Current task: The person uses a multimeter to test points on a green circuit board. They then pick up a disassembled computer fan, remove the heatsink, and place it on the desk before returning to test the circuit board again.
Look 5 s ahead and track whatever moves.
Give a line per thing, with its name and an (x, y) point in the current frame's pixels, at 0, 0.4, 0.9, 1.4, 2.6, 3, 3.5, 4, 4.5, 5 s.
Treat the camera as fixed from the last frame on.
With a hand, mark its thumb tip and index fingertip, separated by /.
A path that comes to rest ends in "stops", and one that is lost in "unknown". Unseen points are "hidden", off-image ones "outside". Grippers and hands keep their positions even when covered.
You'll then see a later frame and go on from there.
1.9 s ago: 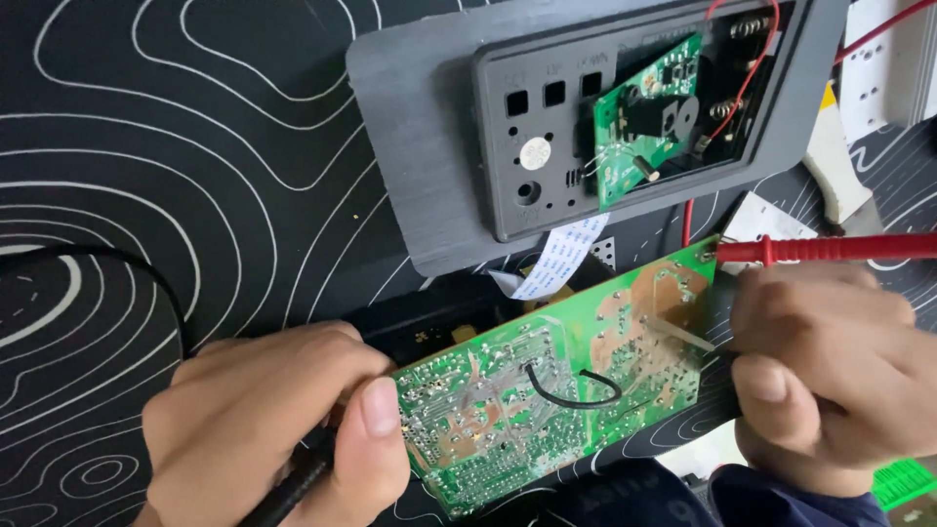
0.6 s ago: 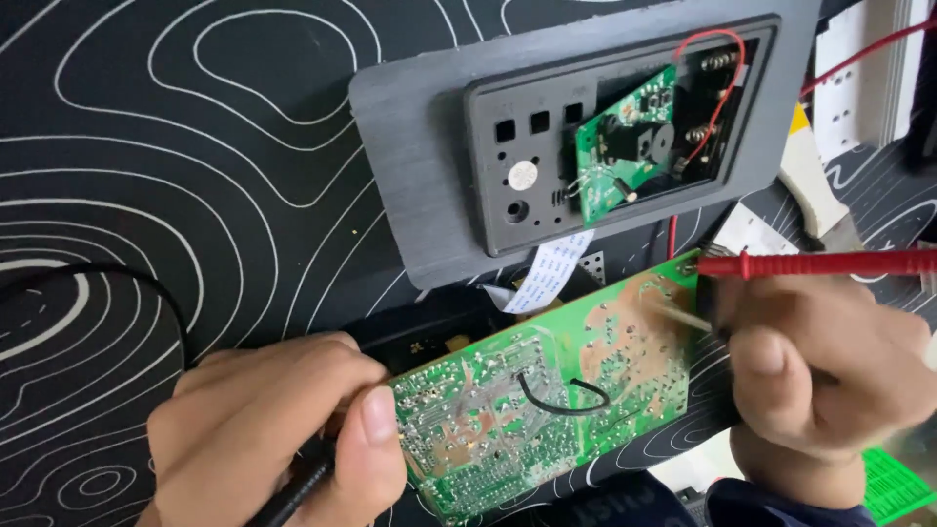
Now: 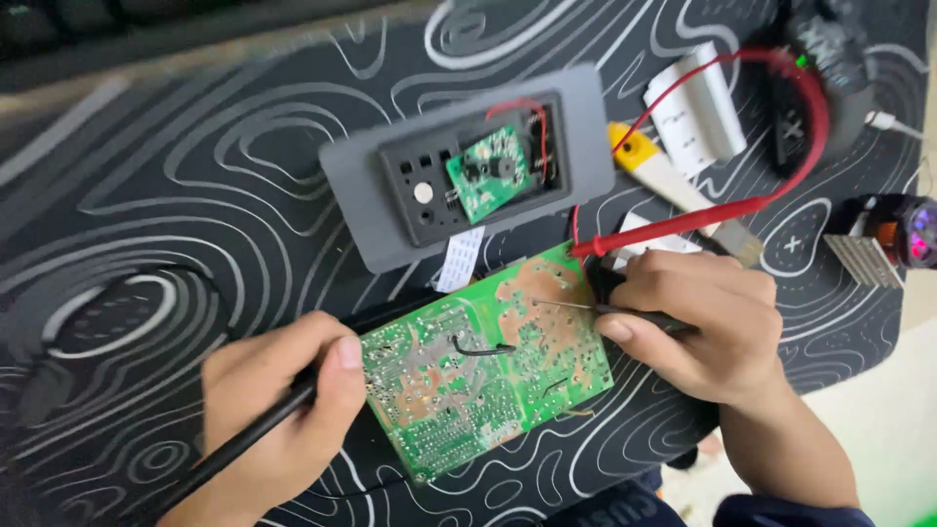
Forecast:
large green circuit board: (486, 362) (499, 388) (497, 380) (490, 377) (487, 378) (482, 389) (486, 386) stops
black multimeter probe: (256, 432) (259, 434) (259, 413) (256, 424) (256, 424) (255, 416) (257, 419) (263, 416) stops
thin black-handled screwdriver: (603, 309) (690, 333) (659, 346) (602, 306) (601, 287) (601, 312) (598, 330) (600, 318) (609, 299) (598, 301)
left hand: (349, 340)/(345, 376) (357, 361)/(345, 406) (348, 342)/(366, 389) (354, 346)/(336, 395) (353, 344)/(332, 389) (350, 344)/(335, 389) (349, 348)/(345, 378) (354, 346)/(340, 384) stops
right hand: (604, 320)/(617, 313) (634, 333)/(618, 283) (636, 333)/(605, 322) (609, 323)/(604, 294) (620, 296)/(616, 282) (621, 329)/(614, 311) (614, 342)/(609, 323) (620, 330)/(612, 313) (618, 308)/(617, 299) (614, 307)/(611, 296)

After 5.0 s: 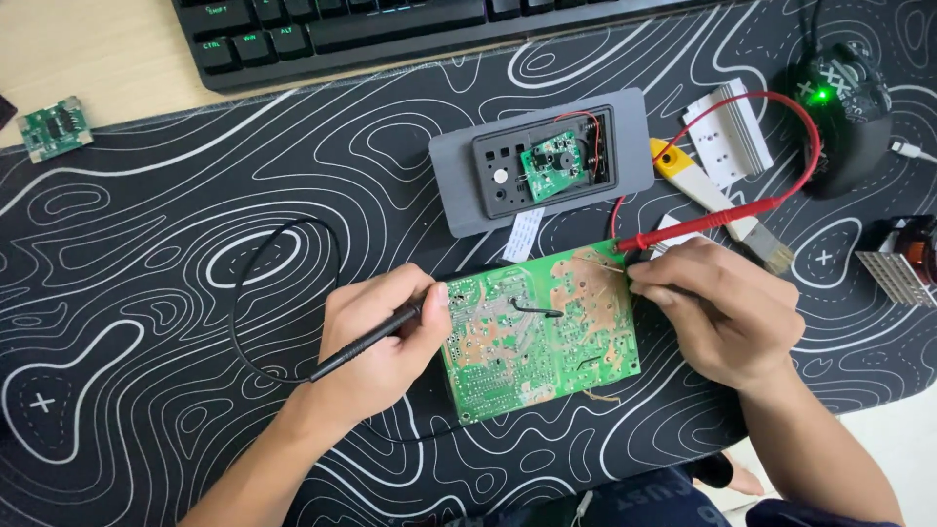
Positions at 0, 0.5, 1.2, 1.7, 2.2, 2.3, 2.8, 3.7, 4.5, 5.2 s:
large green circuit board: (540, 331) (538, 332) (537, 332) (543, 338) (543, 337) (545, 336) (542, 340) (542, 348) stops
black multimeter probe: (370, 338) (372, 338) (372, 337) (379, 365) (378, 368) (378, 367) (375, 348) (375, 335) (377, 325) (379, 323)
thin black-handled screwdriver: (634, 274) (640, 288) (639, 293) (642, 303) (641, 311) (637, 299) (638, 305) (633, 292) (650, 284) (650, 289)
left hand: (441, 290)/(423, 321) (441, 289)/(425, 321) (440, 288)/(424, 319) (447, 304)/(437, 323) (449, 306)/(436, 323) (448, 305)/(435, 323) (444, 293)/(443, 323) (441, 298)/(423, 332) (435, 292)/(434, 330) (441, 295)/(434, 334)
right hand: (647, 279)/(645, 270) (652, 295)/(646, 280) (658, 299)/(645, 279) (678, 326)/(654, 305) (677, 327)/(655, 305) (673, 320)/(652, 300) (656, 324)/(627, 300) (655, 305)/(632, 290) (654, 281)/(630, 267) (664, 284)/(638, 274)

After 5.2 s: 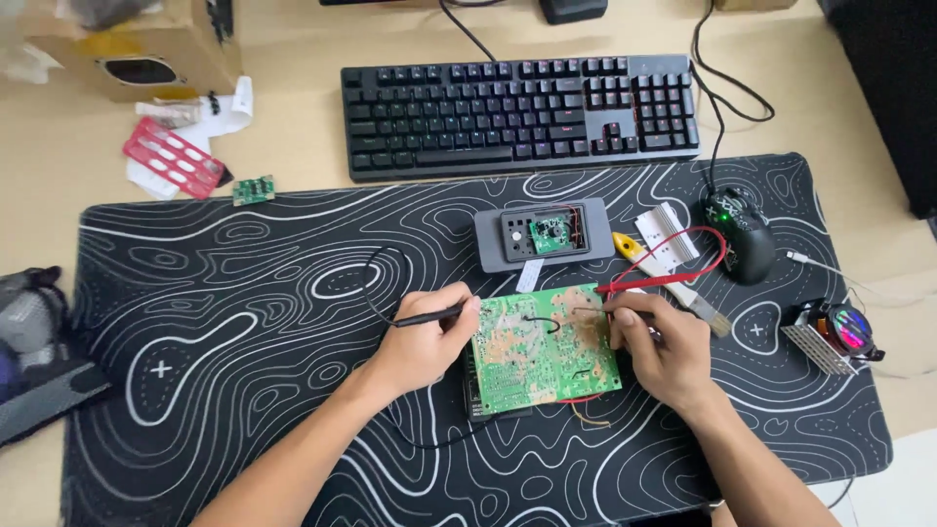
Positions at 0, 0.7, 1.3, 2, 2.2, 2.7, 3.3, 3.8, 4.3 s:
thin black-handled screwdriver: (618, 313) (619, 315) (613, 318) (614, 321) (618, 328) (623, 338) (621, 333) (621, 321) (627, 313)
right hand: (626, 308)/(609, 304) (630, 316)/(612, 314) (624, 319)/(609, 310) (627, 320)/(612, 312) (612, 329)/(604, 316) (606, 339)/(616, 326) (603, 335)/(608, 324) (607, 325)/(613, 313) (613, 316)/(619, 306)

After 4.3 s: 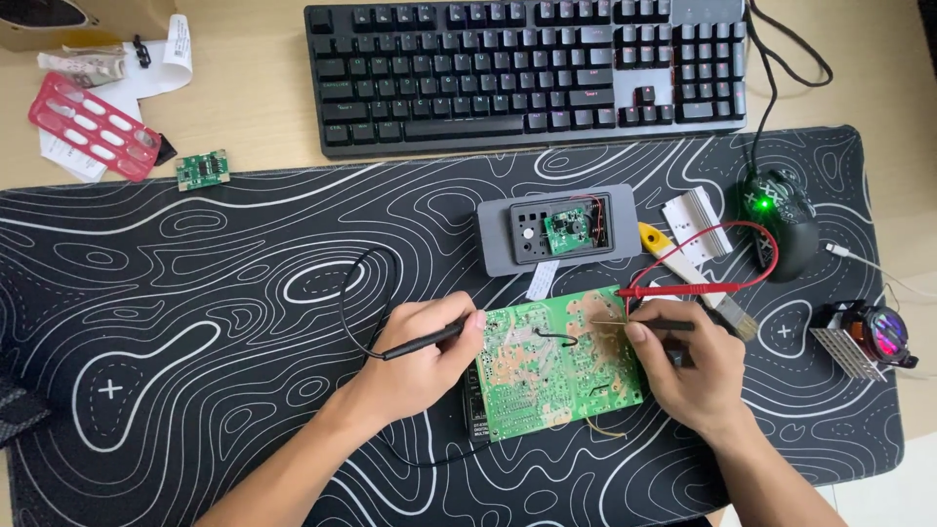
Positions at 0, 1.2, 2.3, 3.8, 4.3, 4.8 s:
large green circuit board: (558, 363) (558, 365) (558, 365) (547, 361) (547, 360) (546, 347)
black multimeter probe: (427, 340) (427, 341) (426, 341) (419, 346) (420, 344) (435, 281)
thin black-handled screwdriver: (651, 324) hidden (810, 223) hidden outside outside
round black RGB cooling fan: (880, 332) (880, 332) (880, 332) (880, 332) (880, 332) (933, 355)
perforated silver heatsink: (846, 353) (846, 353) (846, 353) (846, 353) (846, 353) (882, 365)
left hand: (479, 317)/(461, 346) (483, 318)/(464, 348) (480, 318)/(461, 347) (472, 322)/(458, 348) (472, 319)/(460, 345) (551, 525)/(518, 499)
right hand: (635, 326)/(642, 315) (895, 333)/(825, 317) (758, 247)/(767, 220) outside (844, 347)/outside (859, 364)/outside

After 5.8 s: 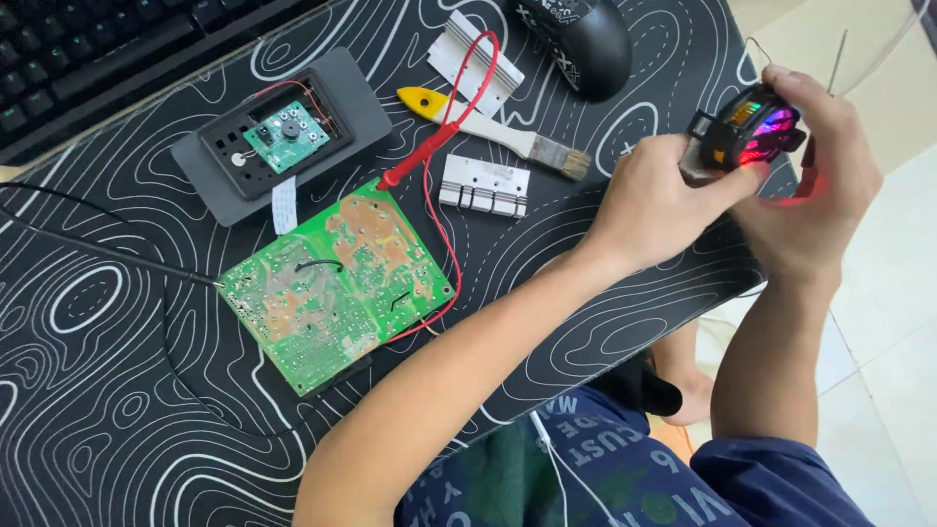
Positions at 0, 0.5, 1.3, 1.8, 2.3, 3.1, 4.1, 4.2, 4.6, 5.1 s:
thin black-handled screwdriver: (826, 110) (827, 116) (854, 169) (842, 178) (839, 178) (843, 152) (811, 93) (808, 87) (850, 81) (805, 134)
round black RGB cooling fan: (747, 129) (745, 136) (770, 177) (776, 186) (775, 187) (759, 178) (725, 118) (714, 101) (694, 85) (736, 110)
perforated silver heatsink: (697, 158) (691, 168) (732, 158) (737, 162) (735, 165) (719, 161) (659, 139) (651, 129) (652, 129) (690, 154)
white fan power cable: (886, 51) (886, 51) (886, 51) (886, 51) (886, 51) (886, 51) (823, 80) (794, 102) (787, 100) (786, 121)
left hand: (760, 175)/(706, 207) (753, 183)/(708, 198) (726, 162)/(765, 137) (758, 188)/(777, 164) (746, 187)/(770, 169) (693, 184)/(756, 148) (727, 155)/(709, 151) (728, 144)/(709, 139) (698, 108)/(691, 116) (710, 163)/(713, 95)
right hand: (750, 150)/(779, 82) (749, 156)/(777, 94) (785, 187)/(805, 151) (797, 221)/(798, 159) (798, 205)/(794, 161) (782, 169)/(802, 136) (748, 142)/(768, 100) (740, 127)/(764, 98) (783, 87)/(798, 96) (745, 151)/(758, 102)

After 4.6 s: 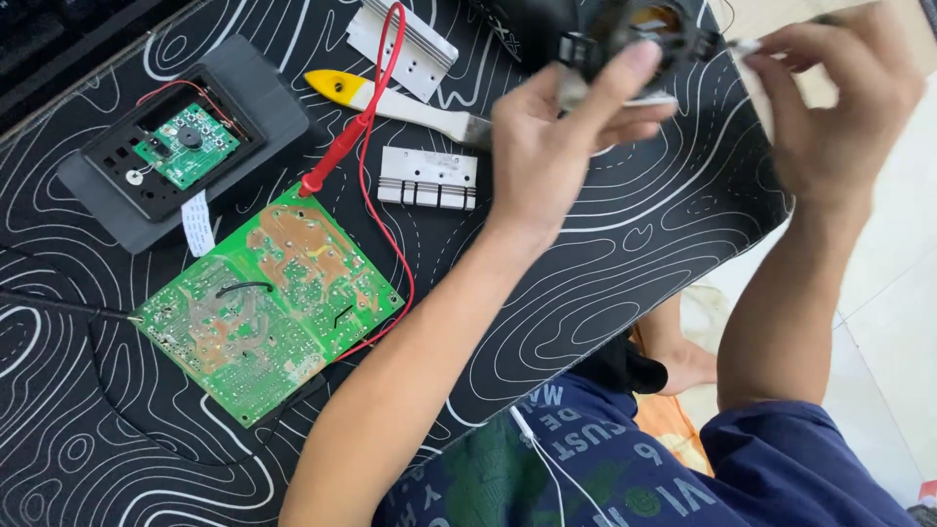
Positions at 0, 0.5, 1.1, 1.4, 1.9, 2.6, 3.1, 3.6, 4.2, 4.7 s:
thin black-handled screwdriver: (823, 21) (772, 89) (721, 106) (692, 116) (650, 130) (559, 184) (487, 227) (492, 250) (499, 279) (476, 280)
round black RGB cooling fan: (641, 41) (694, 66) (733, 63) (793, 62) (791, 150) (630, 203) (607, 228) (633, 247) (640, 278) (617, 283)
perforated silver heatsink: (600, 97) (648, 121) (634, 121) (583, 158) (474, 185) (405, 191) (372, 237) (406, 250) (412, 253) (376, 233)
white fan power cable: (754, 48) (745, 76) stops
left hand: (646, 68)/(643, 78) (669, 130)/(666, 51) (641, 140)/(653, 70) (607, 148)/(613, 155) (499, 171)/(507, 179) (399, 182)/(445, 190) (380, 221)/(408, 187) (414, 227)/(440, 264) (389, 248)/(431, 195) (363, 233)/(387, 177)
right hand: (751, 34)/(767, 43) (705, 114)/(719, 55) (772, 108)/(741, 75) (902, 97)/(788, 48) (866, 181)/(686, 148) (742, 200)/(532, 199) (591, 246)/(515, 257) (592, 248)/(529, 283) (559, 317)/(535, 321) (534, 286)/(511, 320)

